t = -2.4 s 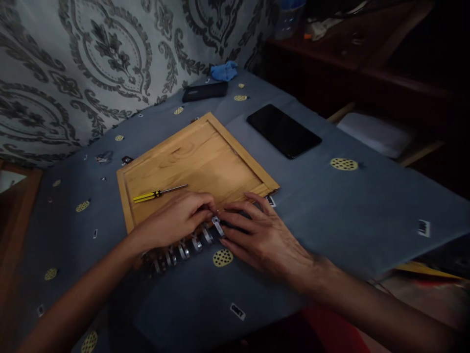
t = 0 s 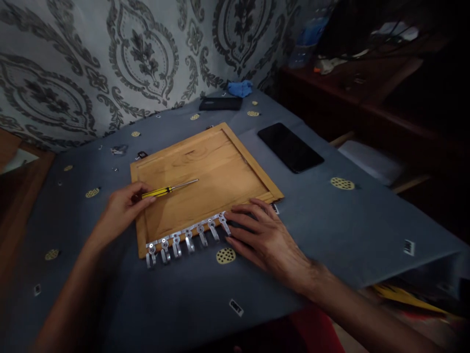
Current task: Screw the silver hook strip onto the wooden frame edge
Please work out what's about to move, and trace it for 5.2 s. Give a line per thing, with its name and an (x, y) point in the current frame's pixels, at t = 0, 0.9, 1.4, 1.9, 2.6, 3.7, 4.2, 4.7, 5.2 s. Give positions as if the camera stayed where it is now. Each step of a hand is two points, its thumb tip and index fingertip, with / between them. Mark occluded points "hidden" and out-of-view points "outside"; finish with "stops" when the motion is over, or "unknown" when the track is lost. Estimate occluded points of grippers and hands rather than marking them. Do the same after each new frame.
yellow and black screwdriver: (166, 190) (205, 199) (209, 196) (213, 198) (217, 197) (211, 195) (213, 196) (212, 193) (200, 191)
left hand: (156, 197)/(152, 194) (207, 195)/(212, 181) (210, 196)/(217, 184) (215, 198)/(224, 185) (216, 199)/(229, 183) (209, 196)/(224, 175) (215, 197)/(224, 180) (215, 195)/(220, 178) (198, 194)/(215, 174)

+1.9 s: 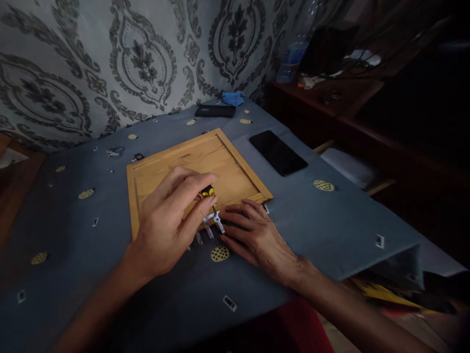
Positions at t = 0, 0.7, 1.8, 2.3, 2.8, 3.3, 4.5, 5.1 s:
yellow and black screwdriver: (209, 194) (212, 194) (205, 194) (205, 196) (204, 193) (191, 191) (204, 196) (204, 194)
left hand: (211, 194)/(220, 182) (212, 195)/(224, 180) (206, 193)/(219, 174) (211, 194)/(220, 179) (211, 193)/(215, 177) (196, 190)/(212, 172) (209, 195)/(219, 182) (206, 196)/(218, 180)

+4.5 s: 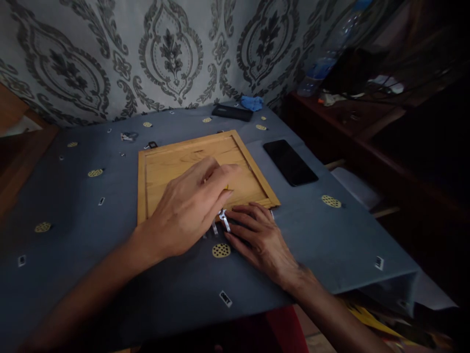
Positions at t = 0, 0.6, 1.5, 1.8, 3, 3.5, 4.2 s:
left hand: (228, 189)/(240, 178) (225, 190)/(240, 176) (230, 191)/(236, 178) (229, 193)/(235, 176) (225, 192)/(246, 178) (225, 192)/(236, 180) (233, 198)/(244, 182)

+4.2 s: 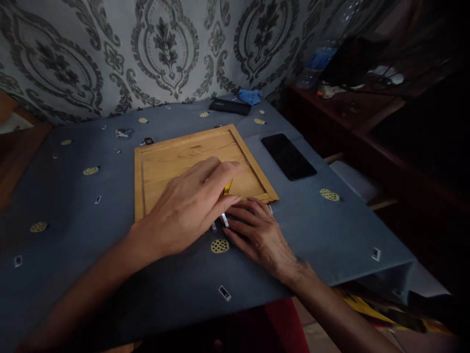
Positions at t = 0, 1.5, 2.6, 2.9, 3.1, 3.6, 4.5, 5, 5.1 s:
yellow and black screwdriver: (228, 188) (225, 187) (222, 187) (220, 184) (221, 185) (228, 189) (222, 188) (220, 190) (218, 190)
left hand: (230, 193)/(241, 177) (221, 189)/(243, 176) (219, 190)/(244, 172) (217, 186)/(236, 169) (221, 187)/(241, 174) (230, 193)/(244, 179) (222, 188)/(238, 178) stops

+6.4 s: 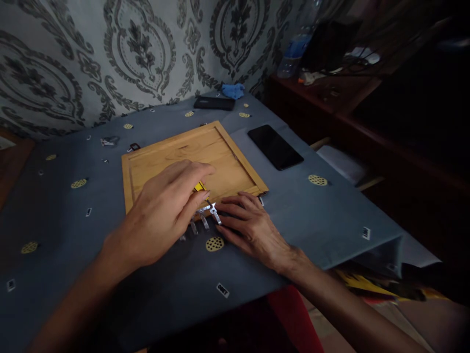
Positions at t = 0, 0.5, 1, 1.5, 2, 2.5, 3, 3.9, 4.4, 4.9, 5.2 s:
yellow and black screwdriver: (201, 188) (200, 191) (204, 193) (203, 195) (205, 199) (185, 183) (193, 192) (198, 195) (203, 202) (192, 199) (176, 184)
left hand: (204, 187)/(214, 174) (198, 189)/(208, 181) (209, 192)/(210, 182) (210, 197)/(215, 174) (201, 198)/(222, 187) (187, 182)/(192, 173) (196, 191)/(194, 194) (199, 197)/(195, 202) (194, 200)/(200, 216) (190, 195)/(195, 209) (173, 184)/(176, 184)

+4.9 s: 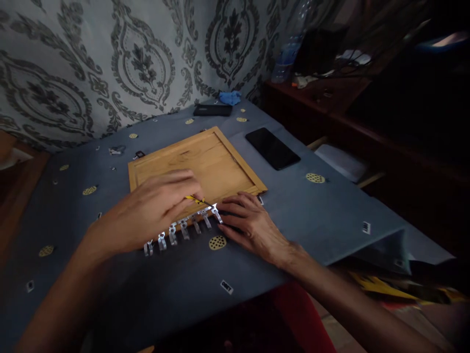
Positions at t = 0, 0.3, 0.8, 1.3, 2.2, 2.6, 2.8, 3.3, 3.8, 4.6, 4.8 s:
yellow and black screwdriver: (193, 198) (179, 186) (172, 198) stops
left hand: (191, 194)/(196, 208) (176, 186)/(179, 186) (172, 197)/(171, 197) (126, 175)/(121, 169) (117, 171)/(113, 168) (118, 169)/(113, 165) (118, 170)/(112, 166) (116, 171)/(113, 170) (200, 200)/(204, 202) (218, 203)/(222, 211) (216, 204)/(221, 210)

